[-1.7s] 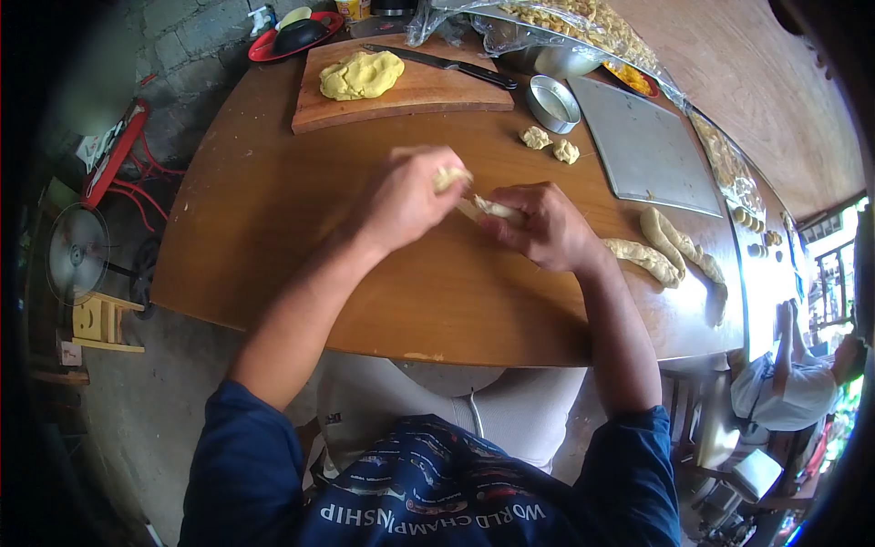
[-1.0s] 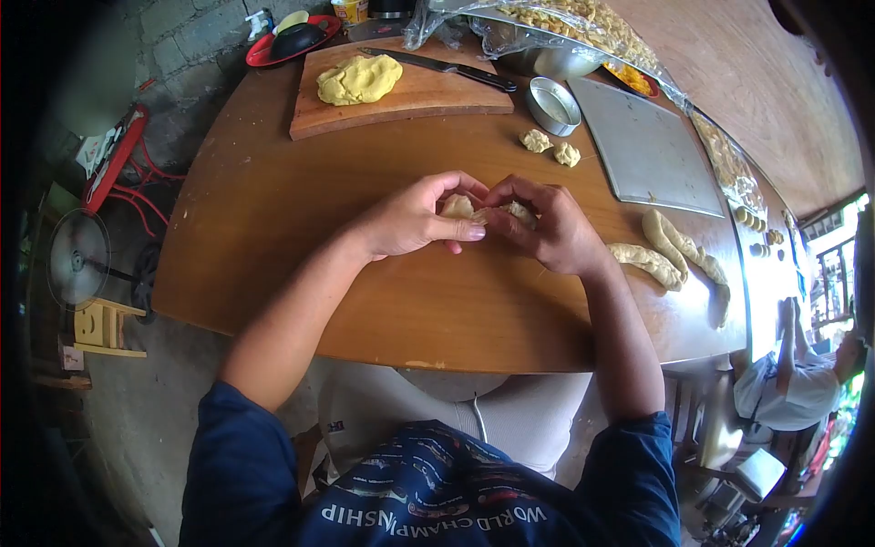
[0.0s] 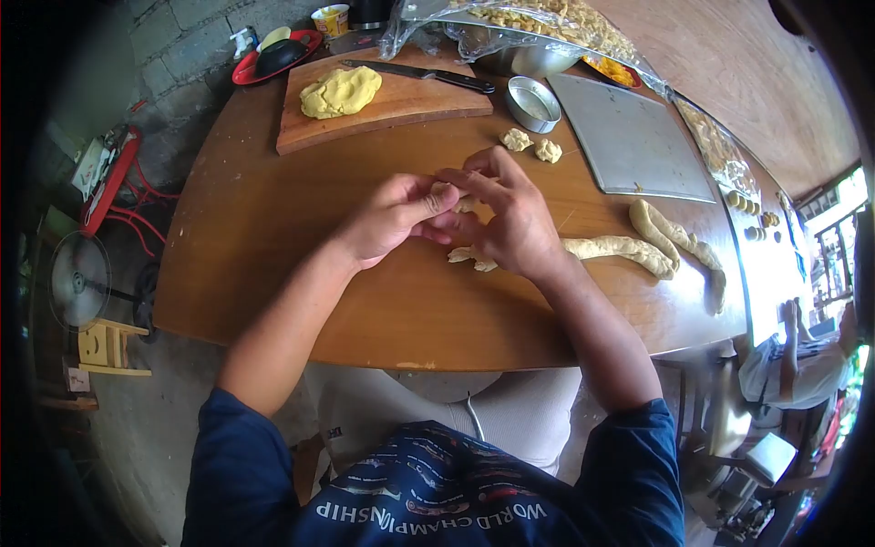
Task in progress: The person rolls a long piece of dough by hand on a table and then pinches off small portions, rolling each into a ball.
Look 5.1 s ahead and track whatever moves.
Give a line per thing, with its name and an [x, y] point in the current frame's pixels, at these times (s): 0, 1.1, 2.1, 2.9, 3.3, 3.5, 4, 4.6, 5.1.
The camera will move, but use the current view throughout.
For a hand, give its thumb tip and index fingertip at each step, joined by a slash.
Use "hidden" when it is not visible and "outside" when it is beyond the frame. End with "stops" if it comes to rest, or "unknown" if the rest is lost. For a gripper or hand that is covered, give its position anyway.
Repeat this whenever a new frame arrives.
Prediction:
long dough rope: [619, 248] [639, 253] [628, 240] [633, 242] [631, 242] [627, 241] [614, 244] stops
small dough ball: [462, 201] [459, 164] [475, 136] stops
left hand: [450, 188]/[465, 204] [462, 174]/[460, 155] [485, 232]/[484, 230] [471, 203]/[466, 204] [485, 225]/[484, 213] [497, 230]/[492, 208] [476, 201]/[466, 208] [473, 201]/[476, 176] [468, 194]/[469, 183]
right hand: [449, 223]/[446, 173] [477, 266]/[470, 244] [473, 239]/[483, 206] [488, 245]/[490, 207] [490, 231]/[496, 202] [486, 229]/[493, 201] [464, 221]/[479, 189] [484, 200]/[489, 176] [479, 210]/[482, 187]

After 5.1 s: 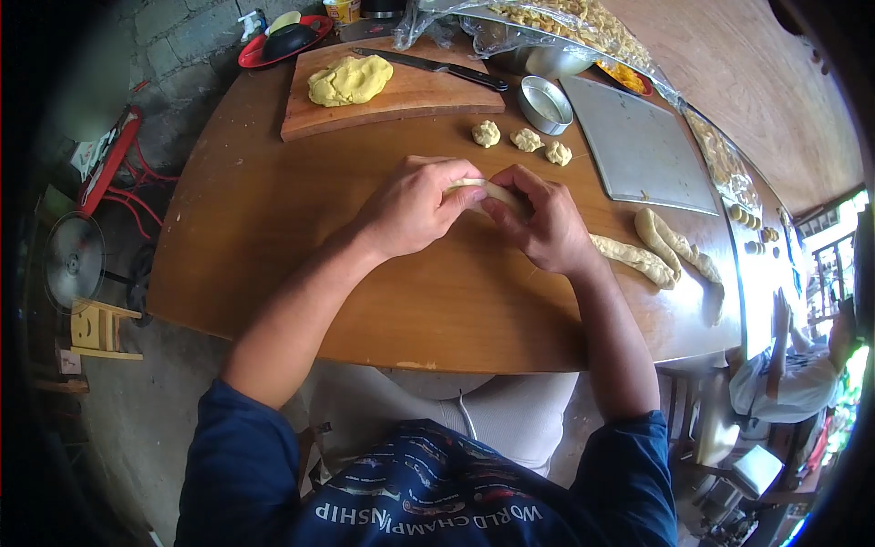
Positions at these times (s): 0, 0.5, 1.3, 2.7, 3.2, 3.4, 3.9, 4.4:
long dough rope: [623, 253] [623, 258] [620, 258] [640, 267] [640, 267] [640, 267] [639, 260] [630, 257]
small dough ball: hidden hidden hidden [482, 187] [515, 160] stops
left hand: [480, 193]/[481, 182] [487, 206]/[484, 194] [488, 198]/[485, 192] [480, 181]/[478, 172] [471, 174]/[466, 166] [461, 171]/[454, 162] [497, 248]/[491, 217] [504, 231]/[489, 215]
right hand: [490, 211]/[494, 187] [490, 210]/[491, 188] [486, 214]/[487, 193] [475, 213]/[488, 172] [524, 166]/[542, 140] [537, 211]/[542, 184] [502, 232]/[507, 207] [489, 235]/[488, 211]

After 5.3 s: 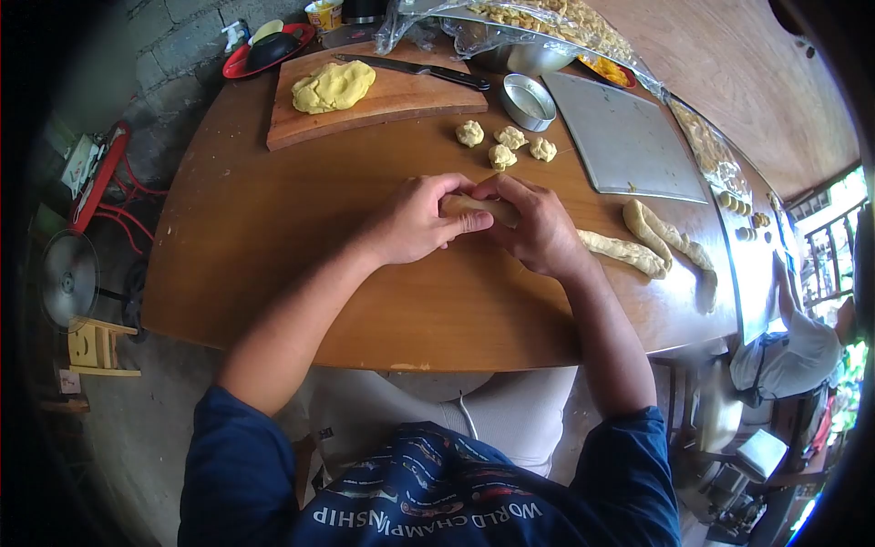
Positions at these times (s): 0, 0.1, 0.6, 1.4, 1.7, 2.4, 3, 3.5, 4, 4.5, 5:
long dough rope: [615, 249] [612, 247] [608, 247] [611, 249] [609, 255] [629, 260] stops
small dough ball: hidden hidden hidden hidden [402, 149] [500, 192] [472, 198] [536, 153] [527, 149] [467, 191] [466, 200]
left hand: [488, 219]/[478, 203] [484, 215]/[475, 207] [476, 193]/[474, 202] [474, 200]/[462, 208] [430, 144]/[409, 160] [477, 201]/[486, 163] [466, 188]/[465, 186] [464, 187]/[464, 168] [467, 191]/[466, 168] [477, 202]/[480, 188] [484, 196]/[482, 195]
right hand: [480, 225]/[481, 196] [475, 225]/[478, 198] [477, 218]/[483, 193] [482, 215]/[485, 203] [466, 248]/[476, 239] [480, 205]/[485, 180] [478, 199]/[482, 189] [561, 162]/[562, 157] [531, 166]/[539, 157] [475, 196]/[478, 172] [486, 194]/[488, 187]

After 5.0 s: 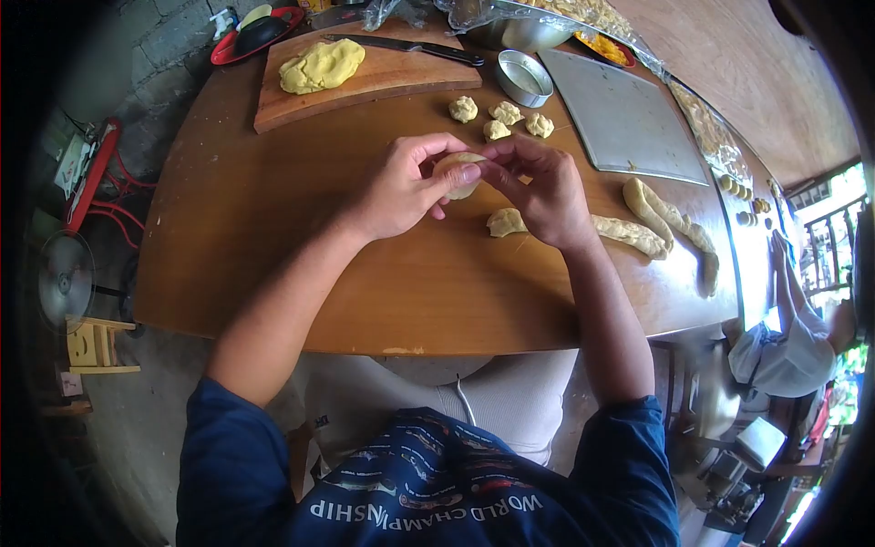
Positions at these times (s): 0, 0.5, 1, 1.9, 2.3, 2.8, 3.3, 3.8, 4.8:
long dough rope: [625, 231] [625, 231] [625, 231] [625, 231] [641, 241] [635, 241] stops
small dough ball: [458, 175] [441, 149] [447, 165] [527, 134] stops
left hand: [477, 170]/[476, 170] [456, 149]/[459, 142] [454, 156]/[459, 150] [456, 169]/[450, 135] [488, 223]/[509, 177] [471, 175]/[472, 169] [483, 188]/[483, 155] [459, 166]/[455, 170] [493, 194]/[517, 153]
right hand: [480, 169]/[482, 162] [507, 191]/[503, 187] [495, 198]/[504, 177] [530, 201]/[531, 183] [504, 210]/[507, 196] [477, 203]/[484, 188] [484, 176]/[487, 174] [469, 185]/[473, 159] [488, 185]/[485, 177]

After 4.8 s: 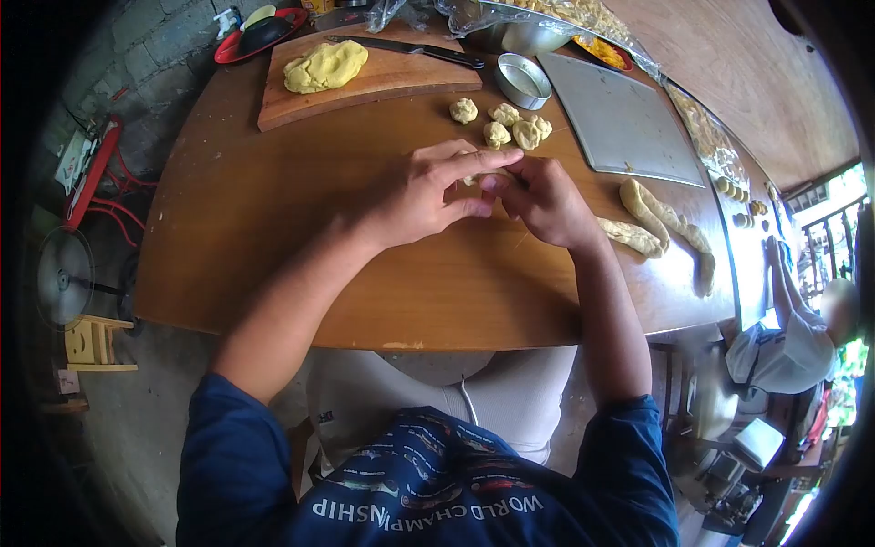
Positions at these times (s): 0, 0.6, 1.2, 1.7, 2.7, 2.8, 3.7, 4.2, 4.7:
long dough rope: [628, 234] [633, 238] [622, 236] [625, 239] [614, 249] [614, 249] [614, 249] [626, 248] [636, 254]
small dough ball: hidden hidden hidden [456, 141] [475, 138] [472, 140] [444, 147] [439, 173] [457, 204]
left hand: [492, 191]/[516, 151] [486, 187]/[483, 164] [486, 188]/[490, 165] [459, 151]/[455, 139] [453, 145]/[469, 112] [475, 169]/[473, 114] [444, 138]/[451, 135] [448, 149]/[452, 160] [480, 229]/[497, 202]
right hand: [487, 182]/[484, 175] [493, 188]/[491, 194] [486, 171]/[483, 202] [497, 180]/[496, 218] [468, 146]/[475, 130] [466, 138]/[468, 131] [479, 143]/[475, 135] [482, 267]/[477, 241] [490, 223]/[480, 214]

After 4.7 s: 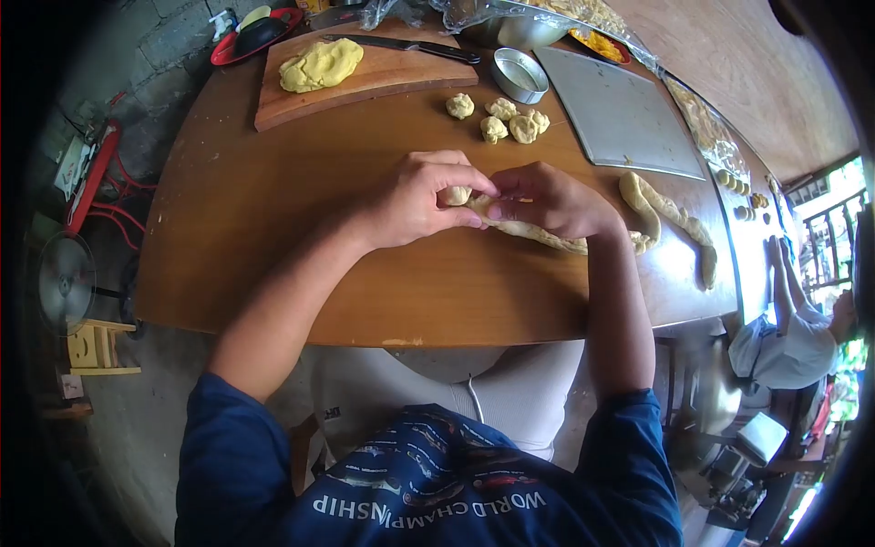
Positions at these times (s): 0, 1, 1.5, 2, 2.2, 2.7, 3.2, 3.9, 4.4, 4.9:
long dough rope: [636, 242] [634, 237] [632, 236] [633, 236] [626, 235] [624, 235] stops
small dough ball: [455, 194] [448, 174] [448, 176] [387, 119] [399, 121] [418, 133] [449, 165] [448, 148] [454, 158] [439, 123]
left hand: [478, 219]/[495, 192] [486, 196]/[503, 151] [478, 182]/[479, 170] [400, 115]/[405, 106] [413, 123]/[423, 112] [430, 124]/[437, 109] [455, 137]/[455, 140] [443, 145]/[454, 135] [456, 148]/[452, 153] [437, 127]/[428, 111]
right hand: [488, 212]/[478, 204] [486, 181]/[478, 193] [480, 183]/[471, 195] [481, 191]/[483, 201] [470, 196]/[480, 207] [468, 194]/[465, 178] [458, 172]/[465, 151] [461, 156]/[469, 142] [465, 162]/[470, 155] [494, 157]/[497, 152]

